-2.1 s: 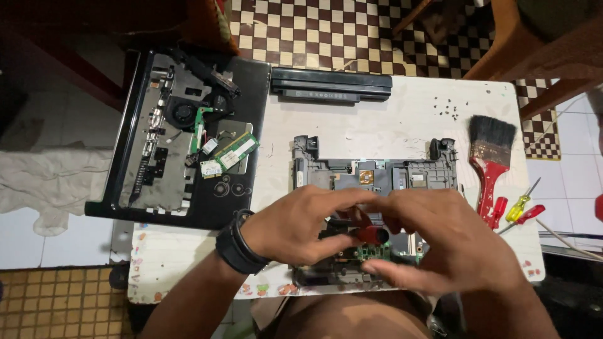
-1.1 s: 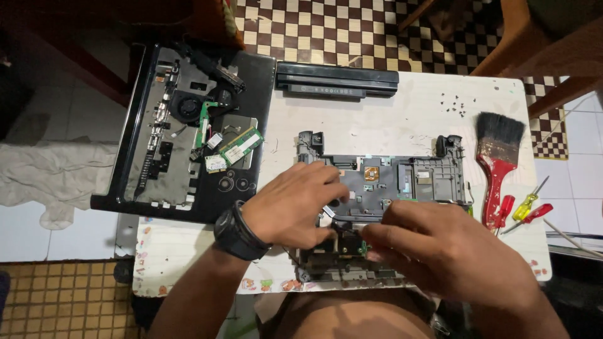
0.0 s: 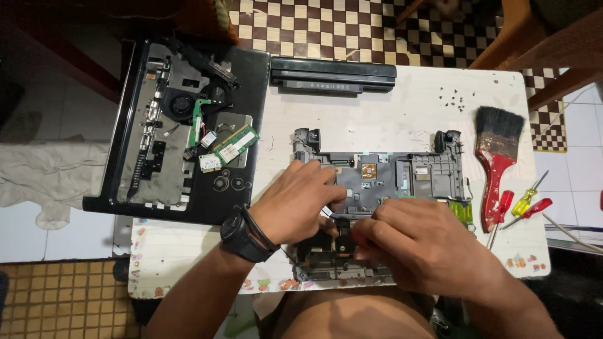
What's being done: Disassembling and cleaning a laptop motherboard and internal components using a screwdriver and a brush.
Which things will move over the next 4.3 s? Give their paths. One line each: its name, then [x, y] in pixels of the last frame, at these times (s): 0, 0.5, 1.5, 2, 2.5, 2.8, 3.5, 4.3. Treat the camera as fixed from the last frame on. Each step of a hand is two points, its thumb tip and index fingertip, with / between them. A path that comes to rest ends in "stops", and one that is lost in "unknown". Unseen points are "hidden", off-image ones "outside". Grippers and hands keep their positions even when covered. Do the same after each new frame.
large red and black screwdriver: [363, 245] [360, 240] [557, 279] [494, 250] [490, 249] [490, 244] [484, 237] [480, 238]
laptop motherboard in its base: [375, 204] [375, 204] [375, 204] [382, 214] stops
left hand: [328, 221]/[332, 210] [325, 221]/[332, 210] [315, 160]/[307, 155] [314, 161]/[294, 153] [309, 160]/[294, 154] [309, 161]/[296, 153] [311, 160]/[295, 152] [305, 130]/[277, 127]
right hand: [353, 248]/[364, 236] [352, 248]/[365, 236] [587, 267]/[556, 248] [449, 257]/[468, 239] [453, 253]/[478, 233] [452, 251]/[478, 227] [448, 244]/[470, 218] [452, 235]/[477, 213]

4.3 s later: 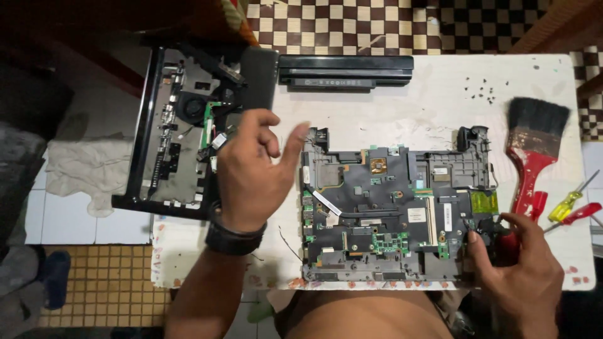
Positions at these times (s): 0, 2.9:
large red and black screwdriver: [507, 243] [425, 211]
right hand: [474, 238]/[505, 215] [420, 218]/[419, 198]

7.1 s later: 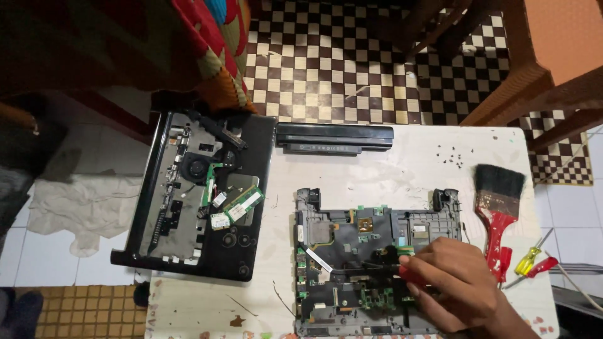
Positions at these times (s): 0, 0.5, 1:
large red and black screwdriver: [411, 274] [402, 290] [400, 282]
right hand: [407, 277]/[401, 258] [392, 285]/[399, 274] [383, 293]/[397, 273]

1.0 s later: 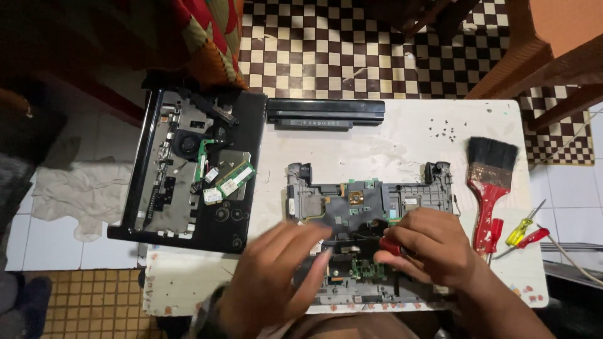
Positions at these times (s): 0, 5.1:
large red and black screwdriver: [390, 247] [350, 232]
left hand: [327, 259]/[330, 238] [369, 238]/[368, 233]

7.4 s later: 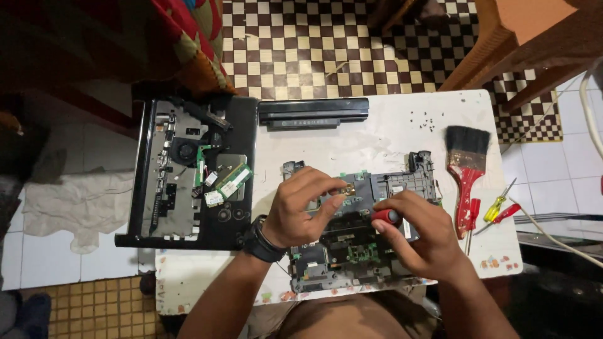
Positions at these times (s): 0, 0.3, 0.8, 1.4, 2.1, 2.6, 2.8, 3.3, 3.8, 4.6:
large red and black screwdriver: [384, 218] [375, 223] [395, 221] [448, 222] [535, 217] [526, 214] [518, 215] [515, 213] [521, 215] [425, 221]
left hand: [342, 199]/[344, 188] [346, 203]/[351, 195] [322, 190]/[329, 183] [202, 200]/[204, 187] [197, 173]/[200, 165] [190, 184]/[191, 175] [187, 187]/[188, 178] [185, 193]/[186, 185] [200, 203]/[200, 195] [321, 287]/[306, 260]
right hand: [377, 224]/[375, 212] [366, 229]/[367, 217] [391, 228]/[387, 220] [455, 217]/[443, 215] [550, 203]/[519, 208] [521, 202]/[521, 217] [507, 200]/[508, 211] [507, 198]/[506, 209] [511, 199]/[525, 198] [421, 224]/[412, 214]

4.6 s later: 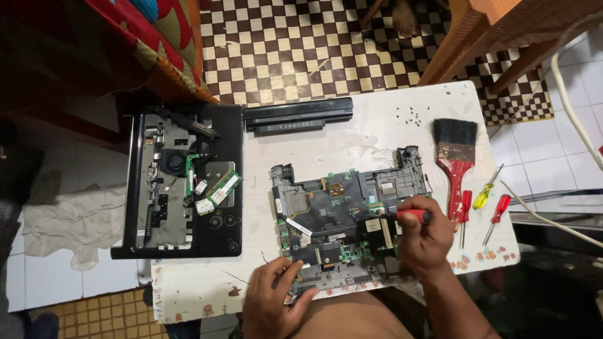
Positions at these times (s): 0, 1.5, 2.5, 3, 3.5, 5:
large red and black screwdriver: [413, 217] [456, 224] [449, 226] stops
green RAM stick: [224, 188] [224, 188] [224, 191] [226, 189] [269, 220] [328, 233]
left hand: [316, 288]/[299, 262] [303, 277]/[294, 263] [228, 205]/[210, 190] [231, 200]/[214, 187] [277, 234]/[264, 216] [329, 247]/[317, 228]
right hand: [408, 219]/[400, 210] [461, 212]/[447, 220] [437, 222]/[441, 215] [436, 221]/[439, 214] [438, 219]/[439, 214] [440, 220]/[439, 218]

